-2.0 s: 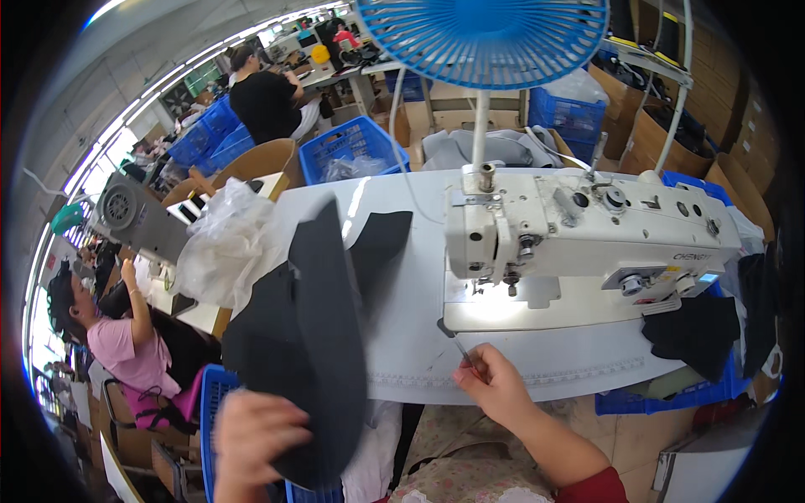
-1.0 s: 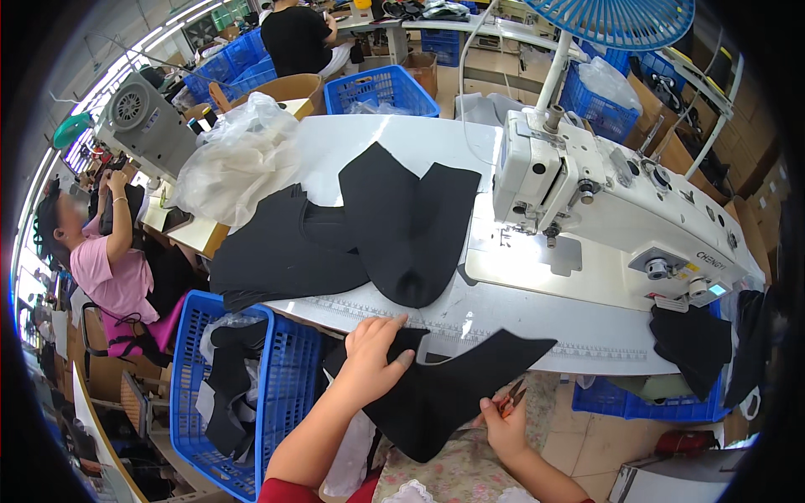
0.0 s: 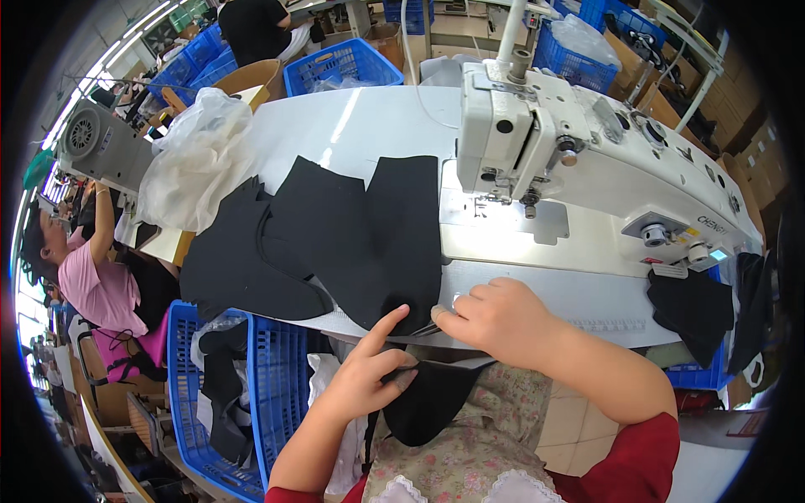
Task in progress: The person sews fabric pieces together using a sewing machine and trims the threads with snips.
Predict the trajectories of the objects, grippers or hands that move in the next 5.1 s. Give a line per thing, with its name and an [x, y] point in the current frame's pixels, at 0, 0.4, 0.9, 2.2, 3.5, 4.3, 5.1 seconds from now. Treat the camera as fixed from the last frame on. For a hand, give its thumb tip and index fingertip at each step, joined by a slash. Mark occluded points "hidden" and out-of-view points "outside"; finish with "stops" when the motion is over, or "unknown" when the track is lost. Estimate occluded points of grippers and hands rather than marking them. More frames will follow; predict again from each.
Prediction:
orange thread snips: [430, 328] [430, 324] [428, 326] [455, 348] [457, 363] [538, 443] [425, 240]
sewn black fabric upper: [370, 245] [370, 245] [370, 245] [370, 245] [370, 245] [377, 304] [374, 233]
sewn black fabric upper with grey lining: [430, 397] [427, 396] [426, 396] [426, 399] [425, 405] [440, 430] [381, 353]
left hand: [411, 377]/[407, 366] [409, 375]/[405, 365] [409, 374]/[408, 364] [414, 370]/[421, 358] [417, 367]/[419, 358] [299, 391]/[364, 379] [288, 373]/[349, 351]
right hand: [470, 327]/[446, 314] [467, 323]/[444, 313] [464, 326]/[440, 316] [460, 367]/[452, 354] [453, 373]/[459, 350] [523, 438]/[526, 435] [401, 280]/[403, 263]

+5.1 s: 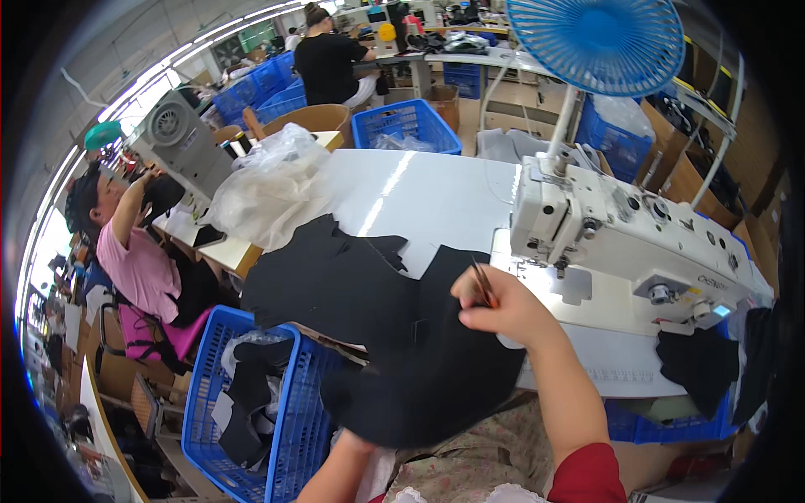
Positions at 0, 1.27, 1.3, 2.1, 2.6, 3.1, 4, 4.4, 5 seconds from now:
orange thread snips: [484, 287] [543, 353] [544, 370] [480, 412] [482, 411] [529, 400] [516, 384] [526, 375] [474, 416]
sewn black fabric upper: [440, 279] [447, 291] [448, 289] [453, 293] [456, 296] [447, 291] [233, 404] [241, 394] hidden
sewn black fabric upper with grey lining: [421, 384] [464, 394] [463, 394] [461, 385] [460, 380] [465, 363] [221, 420] [232, 411] hidden
left hand: [335, 386]/[393, 378] [415, 376]/[431, 375] [413, 374]/[429, 373] unknown
right hand: [463, 313]/[466, 301] [548, 345]/[552, 334] [549, 351]/[556, 340] [483, 423]/[479, 400] [484, 420]/[479, 399] [513, 416]/[521, 384] [503, 397]/[510, 369] [513, 387]/[519, 362] [470, 421]/[469, 407]

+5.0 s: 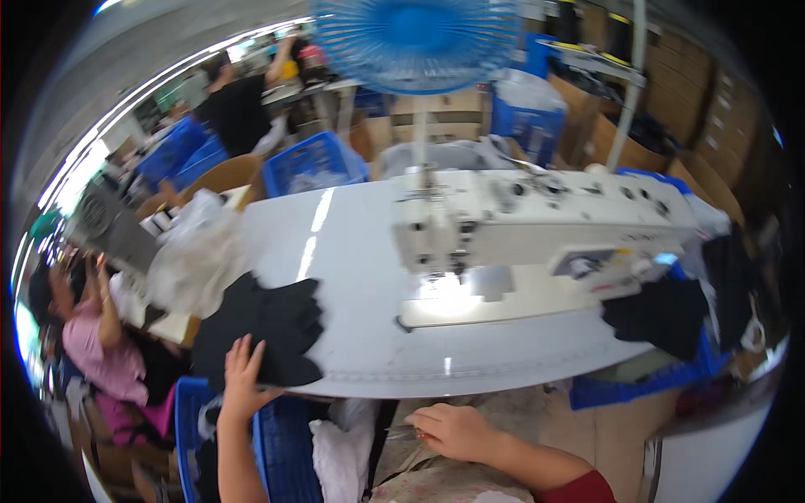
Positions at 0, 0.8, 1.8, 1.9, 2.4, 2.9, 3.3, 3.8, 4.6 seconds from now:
orange thread snips: [421, 433] [581, 318] stops
black fabric panel: [258, 340] [257, 326] [363, 349] [373, 342] [381, 348] [387, 341] [388, 337] [389, 330] [392, 327]
black fabric panel: [657, 314] [661, 311] [588, 370] [515, 368] [489, 358] [480, 347] [483, 344] [486, 340] [489, 339]
left hand: [280, 395]/[261, 344] [246, 355]/[249, 327] [363, 373]/[375, 340] [399, 386]/[410, 356] [411, 350]/[420, 319] [420, 343]/[431, 313] [422, 341]/[435, 312] [426, 334]/[437, 304] [428, 331]/[437, 303]
right hand: [421, 438]/[415, 425] [625, 338]/[634, 318] [606, 395]/[612, 369] [523, 396]/[520, 373] [468, 360]/[471, 336] [448, 342]/[447, 311] [452, 341]/[449, 311] [452, 334]/[454, 311] [455, 334]/[458, 309]

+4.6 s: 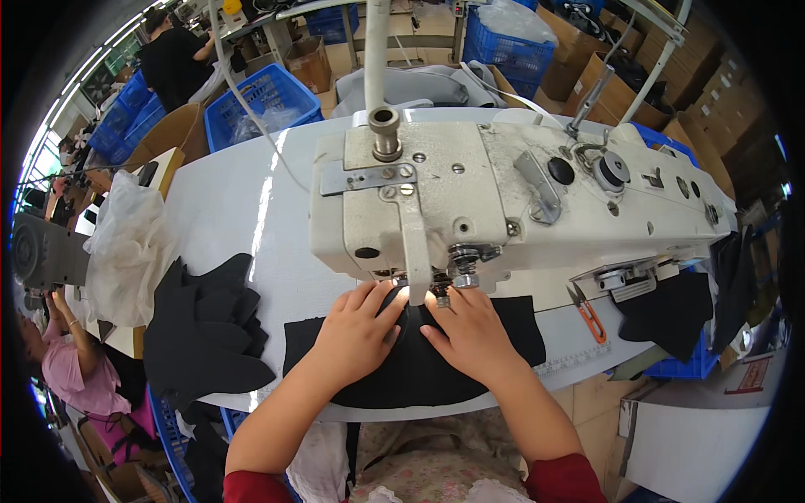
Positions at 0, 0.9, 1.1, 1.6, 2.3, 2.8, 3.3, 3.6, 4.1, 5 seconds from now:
black fabric panel: [350, 346] [338, 350] [338, 351] [336, 352] [340, 344] [338, 325] [334, 319] [337, 319] [334, 313] [333, 309]
black fabric panel: [475, 345] [466, 345] [466, 345] [466, 345] [468, 342] [467, 320] [465, 310] [462, 306] [471, 298] [457, 302]
left hand: [397, 329]/[408, 295] [389, 329]/[400, 301] [388, 329]/[400, 300] [392, 330]/[400, 302] [388, 329]/[386, 291] [386, 306]/[384, 276] [378, 319]/[372, 314] [397, 385]/[406, 351] [393, 359]/[412, 337] [375, 342]/[394, 317]

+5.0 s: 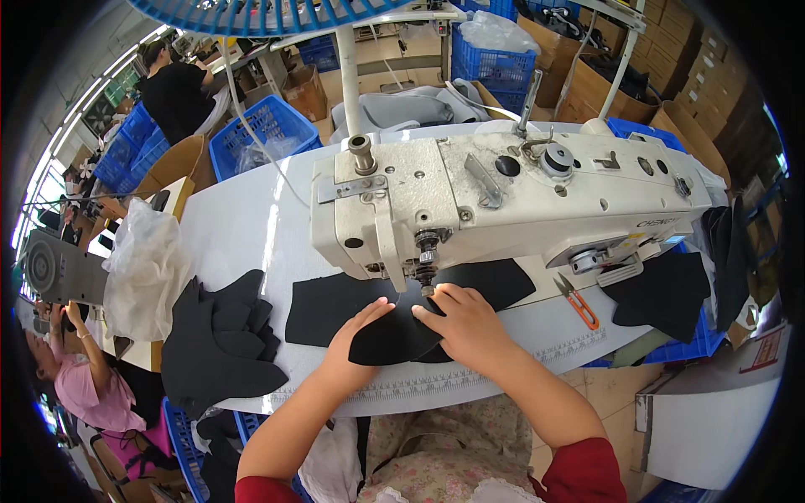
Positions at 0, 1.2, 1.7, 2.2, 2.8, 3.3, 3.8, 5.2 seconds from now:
black fabric panel: [340, 314] [334, 288] [335, 282] [344, 282] [372, 303] [385, 307] [390, 320] [389, 297]
black fabric panel: [453, 302] [434, 308] [425, 309] [417, 314] [416, 322] [413, 320] [419, 323] [413, 298]
left hand: [380, 343]/[396, 318] [358, 329]/[389, 314] [353, 312]/[384, 302] [369, 323]/[381, 297] [386, 328]/[381, 293] [383, 314]/[379, 281] [378, 321]/[378, 304] [385, 312]/[390, 306]
right hand: [443, 332]/[419, 310] [444, 313]/[422, 309] [444, 301]/[415, 296] [415, 315]/[421, 292] [415, 312]/[429, 289] [410, 303]/[435, 292] [423, 316]/[426, 282] [423, 312]/[425, 295]

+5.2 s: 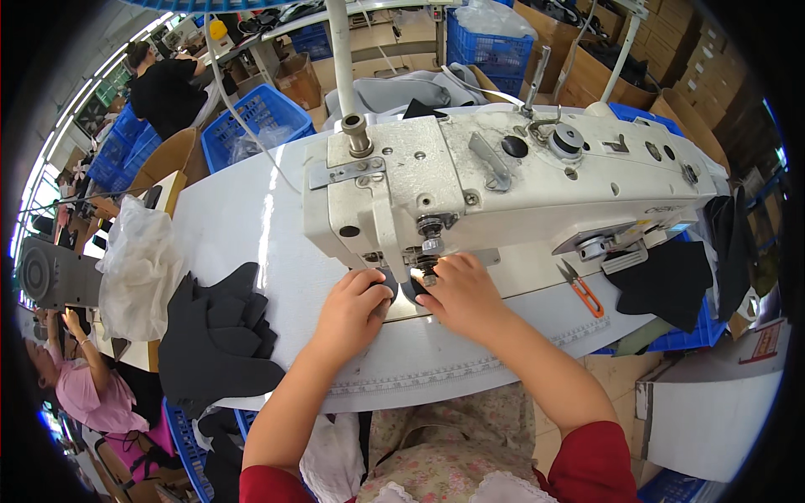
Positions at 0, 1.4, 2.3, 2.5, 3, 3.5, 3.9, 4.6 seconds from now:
black fabric panel: [413, 287] [413, 111] [416, 111] [416, 111] [416, 107] [415, 107] [418, 108] [426, 112]
left hand: [384, 302]/[389, 296] [383, 306]/[392, 285] [385, 298]/[387, 290] [384, 298]/[385, 291] [376, 298]/[383, 281] [376, 294]/[380, 284] [378, 288]/[383, 278] [363, 271]/[366, 262]
right hand: [423, 301]/[426, 283] [429, 295]/[425, 289] [426, 294]/[422, 288] [425, 294]/[420, 287] [426, 290]/[418, 279] [426, 291]/[416, 278] [425, 291]/[416, 277] [480, 296]/[477, 290]

